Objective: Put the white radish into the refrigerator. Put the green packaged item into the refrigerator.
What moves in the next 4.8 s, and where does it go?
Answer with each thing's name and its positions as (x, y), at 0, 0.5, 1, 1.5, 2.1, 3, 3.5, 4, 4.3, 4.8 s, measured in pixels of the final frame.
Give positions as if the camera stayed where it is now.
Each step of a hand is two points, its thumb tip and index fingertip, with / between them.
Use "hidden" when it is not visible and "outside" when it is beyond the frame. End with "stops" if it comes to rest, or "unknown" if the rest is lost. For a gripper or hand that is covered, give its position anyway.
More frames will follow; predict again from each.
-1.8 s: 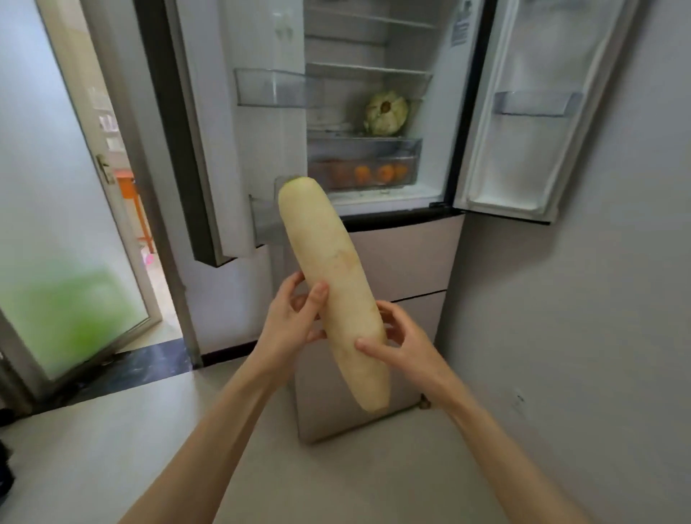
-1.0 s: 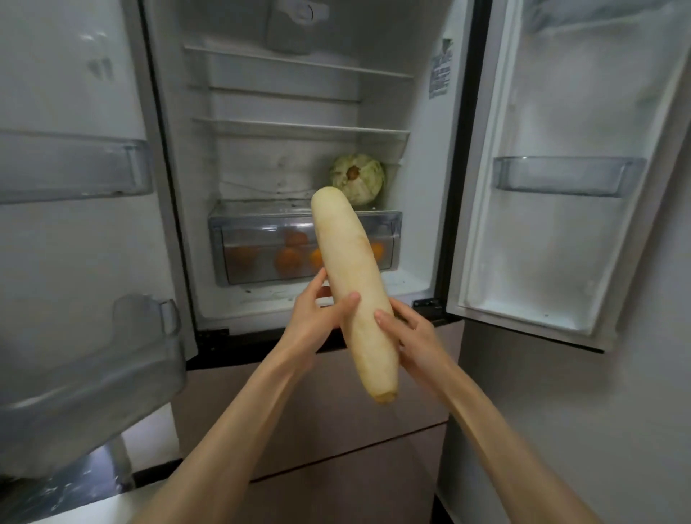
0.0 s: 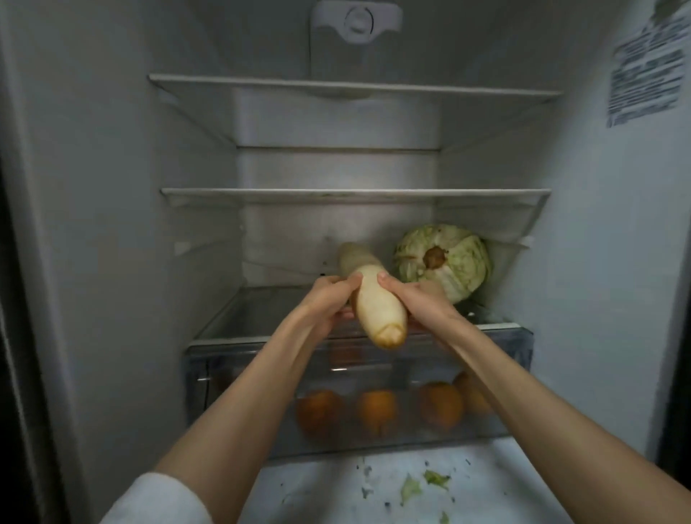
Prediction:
white radish: (373, 295) (376, 296) (368, 294) (335, 295) stops
left hand: (360, 276)/(363, 286) (368, 272)/(365, 282) (357, 282)/(358, 284) (348, 340)/(331, 296) unknown
right hand: (378, 271)/(382, 291) (378, 267)/(390, 283) (383, 279)/(380, 282) (385, 343)/(393, 301) unknown

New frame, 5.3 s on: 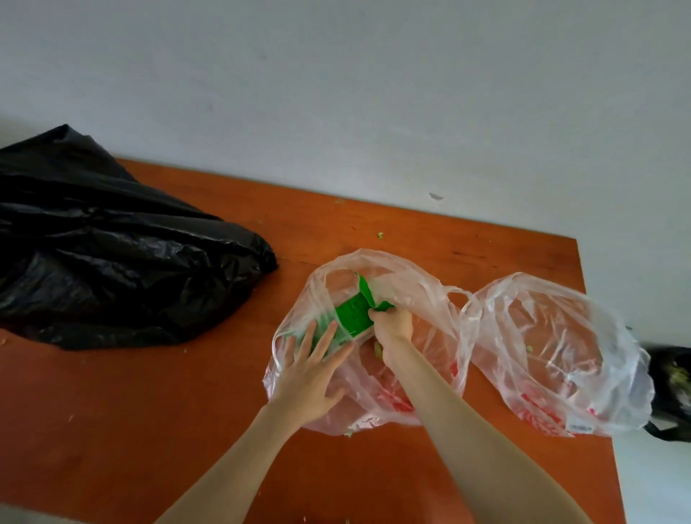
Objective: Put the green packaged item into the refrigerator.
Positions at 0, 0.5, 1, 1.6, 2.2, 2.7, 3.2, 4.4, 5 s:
green packaged item: (348, 318) (354, 311) (492, 400) outside hidden hidden hidden hidden hidden
clear plastic bag with red print: (367, 341) (367, 341) (366, 368) (375, 444) stops
left hand: (349, 387)/(356, 337) (345, 385)/(362, 342) (355, 394)/(380, 346) outside unknown
right hand: (375, 313)/(375, 309) (357, 321)/(362, 320) (545, 421)/(552, 415) unknown

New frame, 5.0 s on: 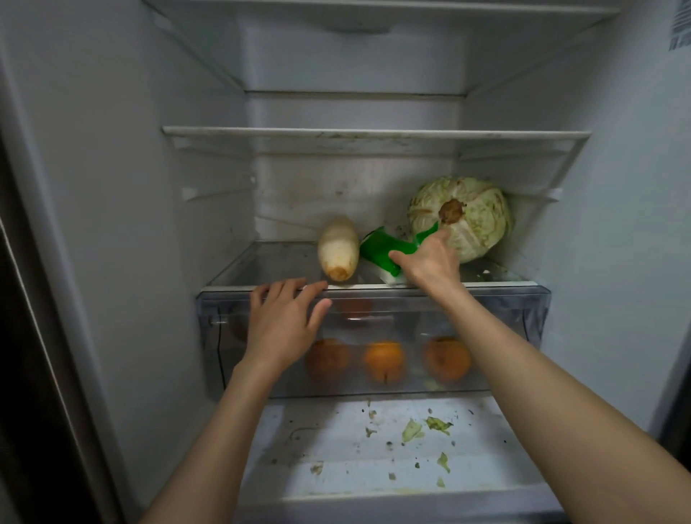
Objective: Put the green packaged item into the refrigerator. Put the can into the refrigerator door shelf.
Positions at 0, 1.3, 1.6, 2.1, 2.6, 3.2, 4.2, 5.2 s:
left hand: (326, 299)/(323, 287) (326, 299)/(324, 285) (329, 297)/(325, 278) (321, 502)/(300, 436) unknown
right hand: (391, 249)/(441, 231) (382, 260)/(394, 253) (381, 273)/(400, 247) (361, 472)/(360, 398) outside unknown

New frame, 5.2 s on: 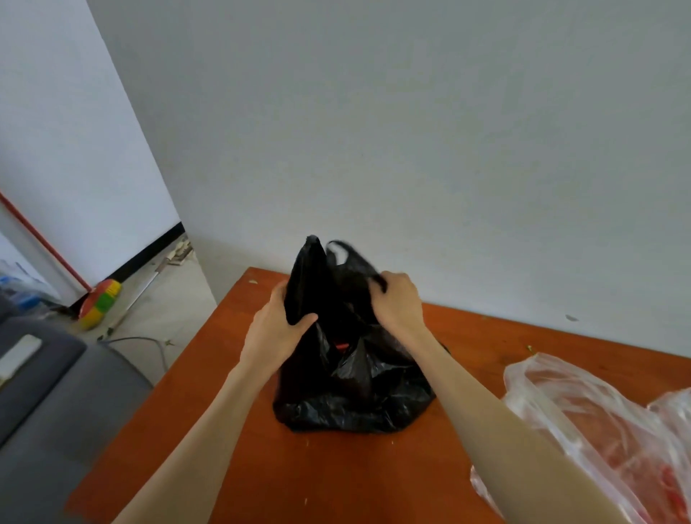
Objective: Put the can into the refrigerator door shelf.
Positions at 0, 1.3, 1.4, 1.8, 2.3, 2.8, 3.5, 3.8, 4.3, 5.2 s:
black plastic bag: (348, 351) (353, 357) (349, 364) (350, 362) (350, 356) (357, 371) (365, 364) (368, 375) (362, 373) (361, 375)
left hand: (313, 311)/(290, 284) (319, 324)/(310, 306) (314, 328)/(314, 316) (292, 299)/(302, 309) (272, 296)/(284, 294) (269, 302)/(252, 302) (341, 341)/(353, 288) (341, 345)/(342, 302) (347, 310)/(341, 325) (342, 379)/(340, 375)
right hand: (375, 277)/(375, 283) (401, 320)/(409, 321) (407, 347)/(422, 343) (465, 358)/(458, 368) (441, 339)/(453, 357) (479, 360)/(481, 373) (395, 397)/(403, 332) (411, 351)/(443, 324) (438, 334)/(430, 338) (389, 365)/(427, 378)

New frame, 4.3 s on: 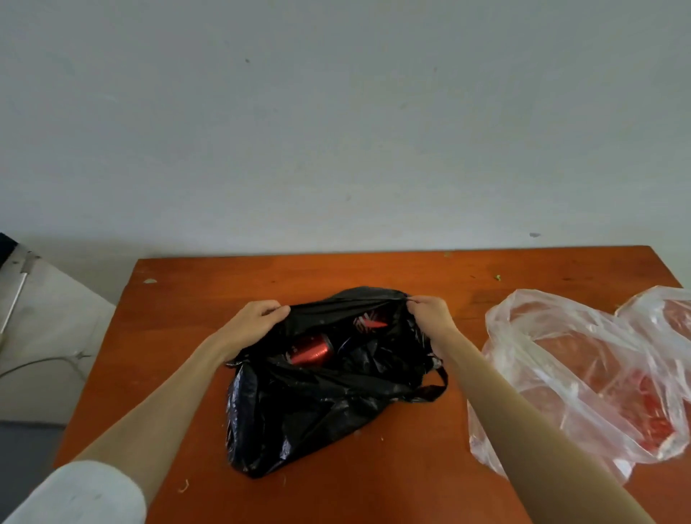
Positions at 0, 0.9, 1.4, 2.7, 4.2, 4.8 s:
black plastic bag: (329, 373) (329, 379) (328, 395) (328, 394) (333, 376) (333, 376)
red Coca-Cola can: (309, 350) (309, 350) (309, 350) (309, 350) (309, 355) (305, 333)
blue Pepsi can: (359, 355) (359, 355) (359, 355) (359, 355) (356, 357) (366, 339)
left hand: (290, 306)/(288, 326) (308, 402)/(304, 392) (317, 483)/(306, 489) (220, 422)/(231, 406) (317, 373)/(300, 325) (313, 361)/(291, 311)
right hand: (411, 303)/(401, 308) (362, 364)/(409, 361) (352, 379)/(393, 401) (412, 401)/(397, 396) (352, 370)/(370, 338) (356, 369)/(380, 323)

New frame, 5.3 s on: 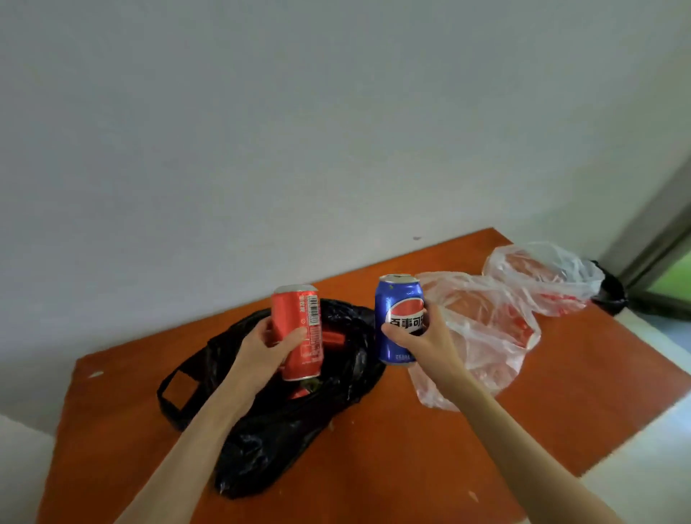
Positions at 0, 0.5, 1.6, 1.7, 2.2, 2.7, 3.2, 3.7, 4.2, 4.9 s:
red Coca-Cola can: (297, 332) (631, 437) hidden hidden hidden hidden hidden hidden hidden hidden
blue Pepsi can: (401, 319) outside hidden hidden hidden hidden hidden hidden hidden hidden
left hand: (309, 330)/(290, 313) outside/(656, 422) unknown
right hand: (382, 329)/(402, 298) outside unknown

